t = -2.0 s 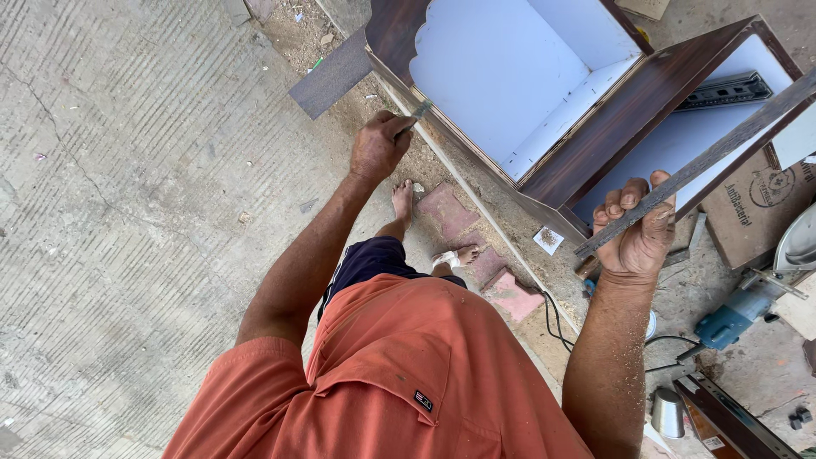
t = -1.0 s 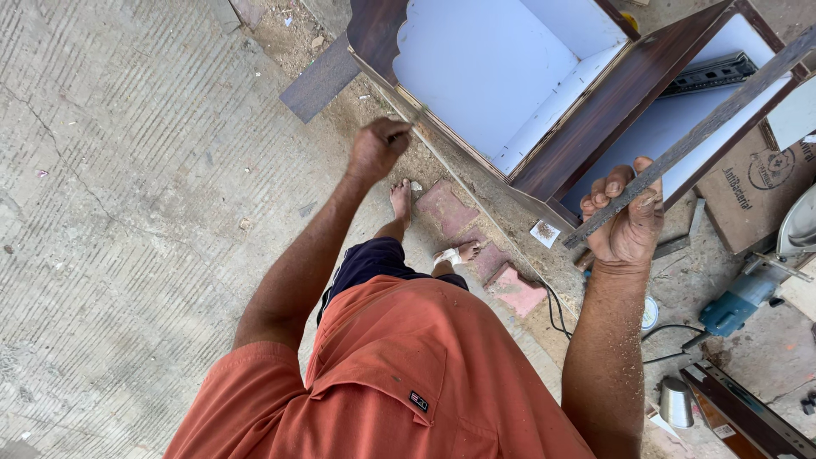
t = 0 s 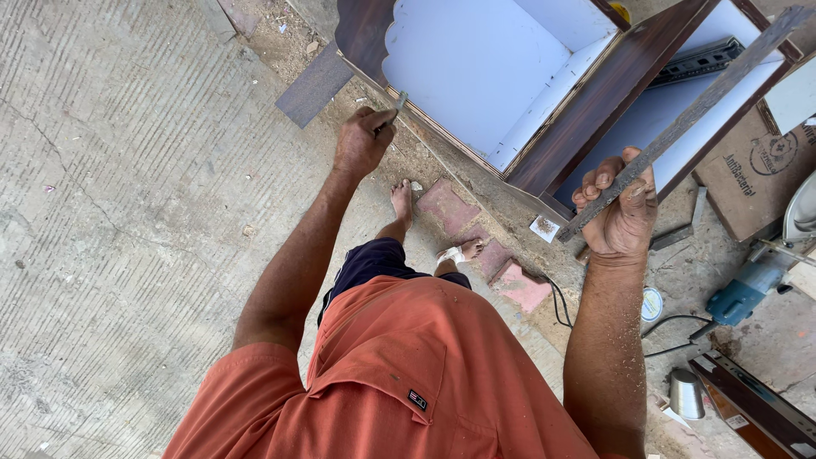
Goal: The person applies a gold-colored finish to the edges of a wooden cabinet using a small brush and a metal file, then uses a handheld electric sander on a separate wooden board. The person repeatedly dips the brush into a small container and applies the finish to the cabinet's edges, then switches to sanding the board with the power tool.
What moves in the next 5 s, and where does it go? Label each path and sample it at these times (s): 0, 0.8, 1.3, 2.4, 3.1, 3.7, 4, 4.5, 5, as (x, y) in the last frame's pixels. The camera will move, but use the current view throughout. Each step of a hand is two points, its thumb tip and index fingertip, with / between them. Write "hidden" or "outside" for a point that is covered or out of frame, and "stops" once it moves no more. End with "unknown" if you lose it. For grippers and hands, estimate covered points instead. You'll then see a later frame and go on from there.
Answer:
small flat applicator stick: (395, 107) (397, 100) (437, 141) (420, 139) (405, 125) (435, 145) (443, 153) (472, 243) (585, 309)
long thin dark strip: (682, 124) (678, 124) (672, 129) (663, 135) (662, 136) (656, 140) (639, 145) (616, 255) (657, 334)
left hand: (395, 123)/(395, 111) (395, 108)/(396, 99) (431, 155)/(433, 143) (412, 142)/(414, 143) (401, 133)/(404, 129) (424, 151)/(429, 150) (433, 159)/(436, 157) (467, 246)/(472, 239) (583, 298)/(584, 295)
right hand: (635, 189)/(626, 157) (633, 188)/(624, 157) (631, 188)/(622, 157) (626, 189)/(618, 157) (624, 192)/(617, 160) (623, 192)/(617, 160) (615, 187)/(606, 153) (590, 321)/(577, 282) (646, 341)/(649, 326)

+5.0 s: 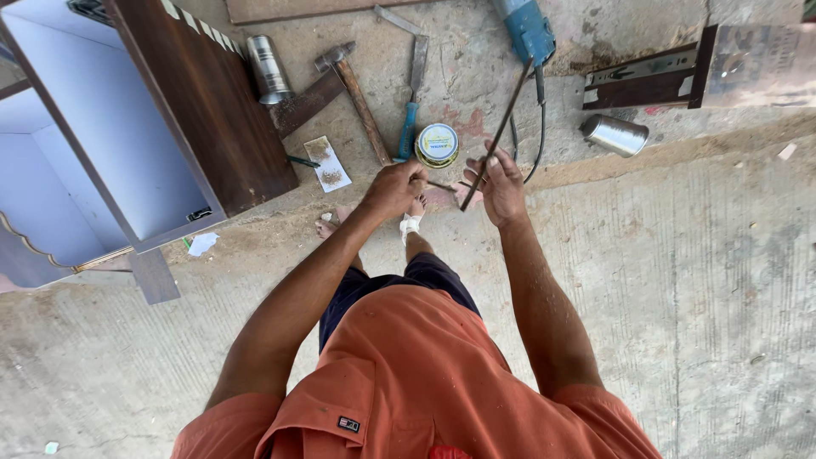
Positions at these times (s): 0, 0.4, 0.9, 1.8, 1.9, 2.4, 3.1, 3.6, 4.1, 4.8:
small flat applicator stick: (437, 185) (431, 144) (404, 98) hidden hidden hidden (409, 154) (386, 206) (223, 250) (231, 216)
long thin dark strip: (496, 138) (472, 130) (447, 130) (480, 159) (484, 164) (485, 170) (472, 168) (471, 172) (468, 78) (415, 89)
round tin can lid: (437, 142) (436, 136) (427, 103) (429, 123) stops
left hand: (423, 181)/(424, 177) (420, 150)/(421, 149) (401, 100)/(401, 98) (418, 139)/(425, 139) (424, 143)/(428, 142) (411, 136)/(414, 145) (399, 138)/(396, 135) (371, 203)/(374, 194) (225, 267)/(226, 264) (239, 223)/(234, 225)
right hand: (492, 154)/(487, 138) (467, 143)/(458, 130) (448, 155)/(441, 142) (477, 172)/(468, 159) (480, 177)/(472, 164) (480, 182)/(472, 172) (469, 179)/(460, 168) (479, 179)/(466, 163) (474, 117)/(466, 95) (420, 128)/(418, 98)

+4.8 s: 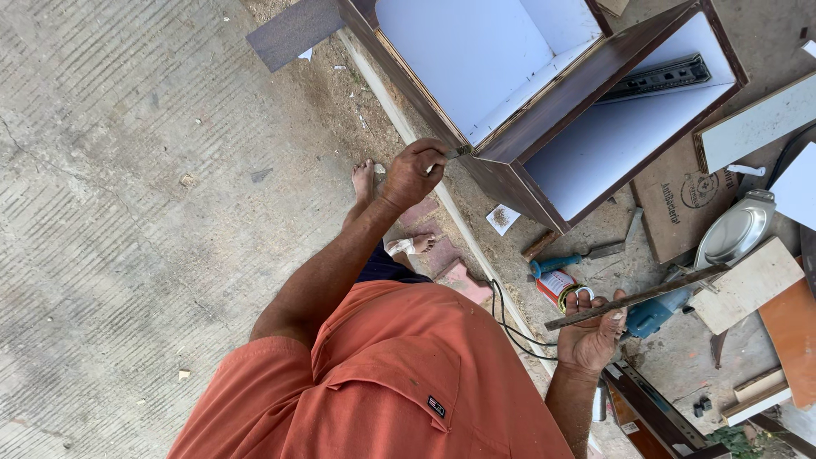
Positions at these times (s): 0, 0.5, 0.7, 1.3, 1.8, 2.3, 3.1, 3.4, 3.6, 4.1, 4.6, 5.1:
small flat applicator stick: (450, 156) (445, 146) (445, 144) (430, 126) (441, 139) (398, 86) (375, 59) (366, 52) (372, 60) (371, 52) (454, 161) (448, 150)
long thin dark strip: (637, 297) (626, 294) (625, 293) (622, 292) (611, 286) (600, 284) (589, 279) (586, 274) (584, 272) (583, 273) (578, 280) (574, 286)
left hand: (444, 163)/(443, 161) (435, 156)/(435, 154) (435, 151)/(435, 151) (420, 131)/(418, 131) (432, 144)/(432, 143) (393, 92)/(392, 88) (368, 61)/(370, 61) (359, 61)/(360, 59) (365, 66)/(368, 67) (364, 60)/(366, 57) (442, 169)/(443, 169) (441, 161)/(443, 160)
right hand: (616, 314)/(620, 293) (607, 310)/(609, 289) (606, 310)/(608, 288) (602, 309)/(603, 287) (591, 306)/(593, 284) (582, 305)/(580, 284) (574, 299)/(573, 279) (571, 295)/(569, 275) (570, 294)/(567, 275) (566, 295)/(564, 276) (562, 301)/(561, 282) (560, 306)/(559, 287)

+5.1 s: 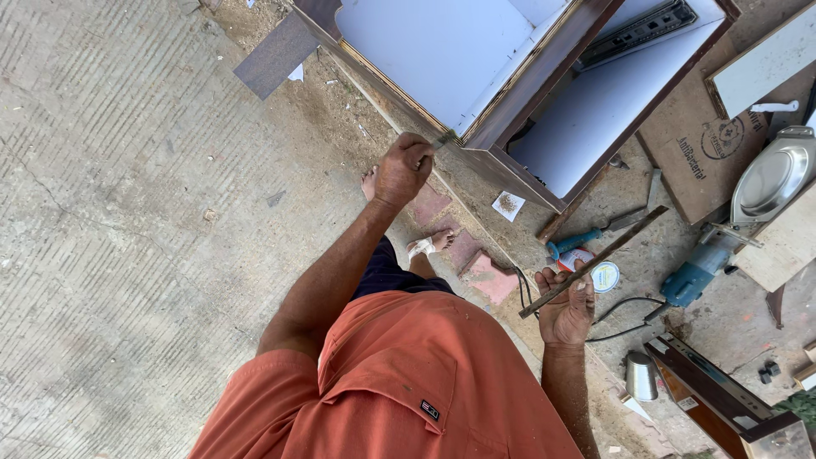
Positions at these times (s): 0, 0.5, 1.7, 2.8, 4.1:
small flat applicator stick: (439, 143) (423, 146) (564, 297) (617, 381) (585, 374)
long thin dark strip: (593, 261) (604, 256) (589, 308) (636, 356) (635, 341)
left hand: (434, 155)/(435, 154) (418, 153)/(419, 151) (534, 282)/(541, 280) (584, 362)/(587, 358) (554, 359)/(557, 354)
right hand: (581, 284)/(577, 264) (591, 278)/(588, 258) (579, 332)/(573, 302) (618, 376)/(616, 347) (616, 361)/(613, 335)

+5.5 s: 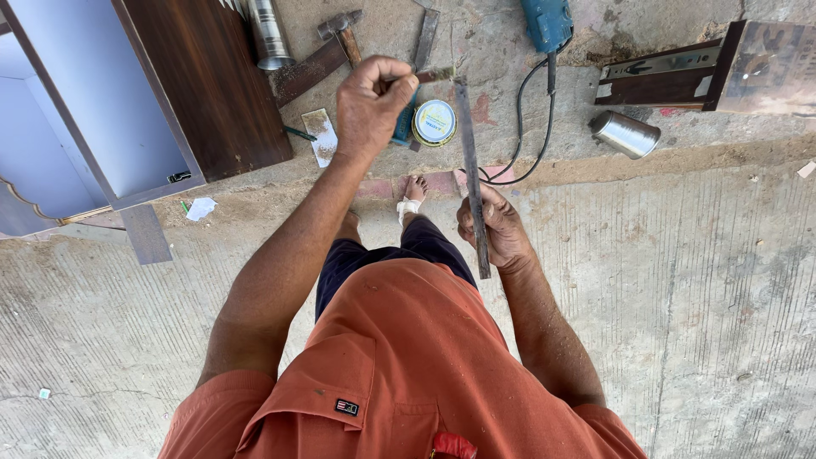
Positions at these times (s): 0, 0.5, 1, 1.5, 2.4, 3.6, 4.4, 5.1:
small flat applicator stick: (432, 75) (432, 123) (434, 127) (434, 124) stops
long thin dark strip: (473, 179) (515, 180) (521, 177) (529, 177) (401, 179) (228, 299) (9, 204) (7, 156)
left hand: (412, 78)/(408, 74) (420, 128)/(421, 117) (434, 154)/(430, 109) (434, 144)/(447, 101) (390, 194)/(403, 170) (240, 307)/(251, 280) (24, 187)/(31, 172) (26, 158)/(30, 141)
right hand: (492, 212)/(472, 185) (528, 209)/(507, 184) (532, 206)/(516, 182) (540, 207)/(519, 185) (442, 195)/(415, 188) (294, 280)/(267, 295) (291, 274)/(291, 266) (262, 274)/(266, 267)

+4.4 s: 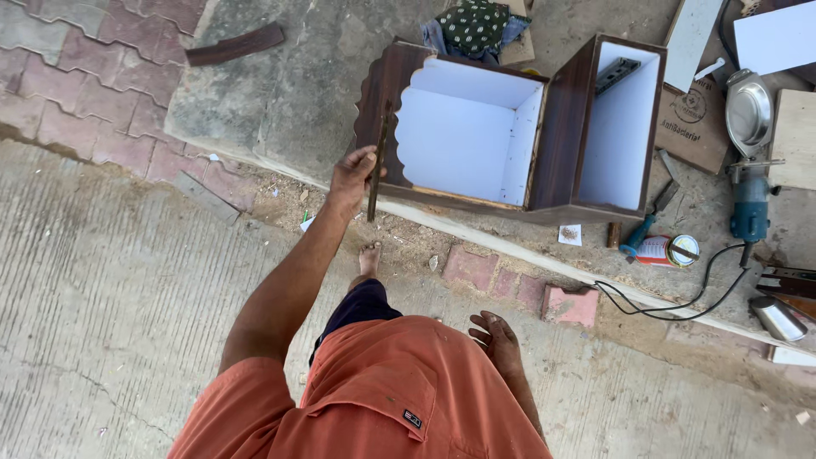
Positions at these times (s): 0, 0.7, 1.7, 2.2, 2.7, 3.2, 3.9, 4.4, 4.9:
long thin dark strip: (379, 162) (383, 132) (387, 122) stops
left hand: (375, 155)/(378, 148) (370, 136)/(373, 127) (445, 283)/(450, 279) (430, 274)/(424, 272) (398, 306)/(395, 298) (421, 300)/(421, 295) (443, 282)/(444, 276) (424, 279)/(424, 275) (467, 279)/(466, 273)
right hand: (493, 318)/(483, 312) (480, 307)/(473, 302) (483, 357)/(487, 358) (482, 373)/(484, 369) (501, 403)/(500, 399) (499, 400)/(499, 396) (497, 404)/(496, 401) (508, 390)/(508, 391) (532, 395)/(531, 397)

